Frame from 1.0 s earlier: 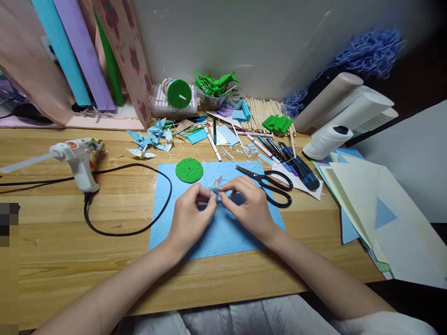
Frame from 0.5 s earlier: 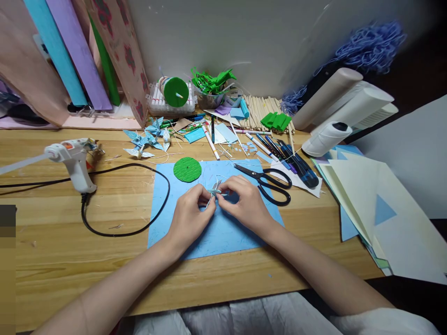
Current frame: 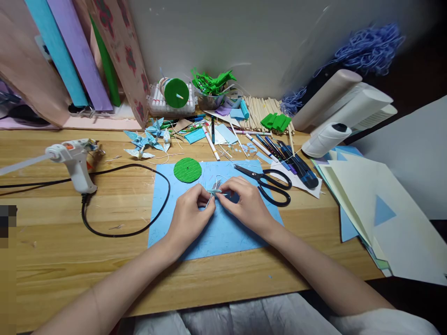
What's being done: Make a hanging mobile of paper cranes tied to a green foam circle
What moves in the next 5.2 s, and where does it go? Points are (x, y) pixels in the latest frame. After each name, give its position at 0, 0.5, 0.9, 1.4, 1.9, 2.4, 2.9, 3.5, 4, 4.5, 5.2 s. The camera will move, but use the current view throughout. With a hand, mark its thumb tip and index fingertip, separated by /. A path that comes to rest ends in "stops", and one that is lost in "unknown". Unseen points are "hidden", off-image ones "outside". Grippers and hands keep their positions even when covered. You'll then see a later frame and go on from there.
light blue paper crane: (215, 191) (202, 179) (179, 164) (200, 187) (223, 196) (227, 221) (196, 202) (177, 175) (164, 182) (164, 182) (168, 178)
green foam circle: (187, 170) (187, 170) (187, 170) (187, 170) (184, 173) (211, 176) stops
white hot glue gun: (75, 160) (75, 160) (75, 160) (75, 160) (75, 160) (75, 160) (75, 160) (75, 160) (75, 160) (69, 173) (226, 184)
black scissors: (265, 181) (263, 177) (273, 182) stops
left hand: (213, 199)/(212, 203) (201, 181)/(195, 185) (175, 162)/(174, 172) (191, 180)/(190, 187) (187, 189)/(184, 175) (200, 184)/(206, 165) (209, 212)/(205, 189) (177, 175)/(178, 162) (69, 199)/(61, 193) (45, 216)/(50, 207) (155, 178)/(156, 171)
right hand: (220, 194)/(220, 196) (258, 180)/(258, 175) (285, 186)/(280, 182) (206, 199)/(202, 198) (230, 190)/(217, 186) (230, 207)/(222, 201) (198, 194)/(195, 188) (203, 187)/(199, 175) (123, 207)/(120, 204) (21, 194)/(40, 194) (210, 205)/(188, 205)

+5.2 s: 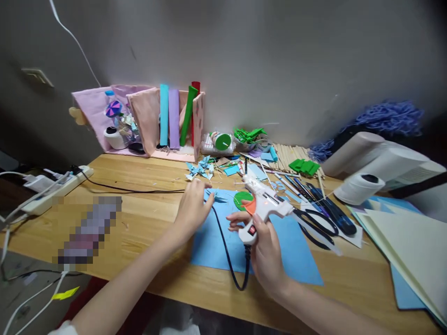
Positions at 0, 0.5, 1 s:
white hot glue gun: (262, 205) (282, 205) (275, 212)
left hand: (212, 193)/(212, 189) (232, 196)/(232, 200) (231, 199)/(231, 201)
right hand: (253, 212)/(238, 211) (277, 211)/(268, 221) (270, 216)/(266, 238)

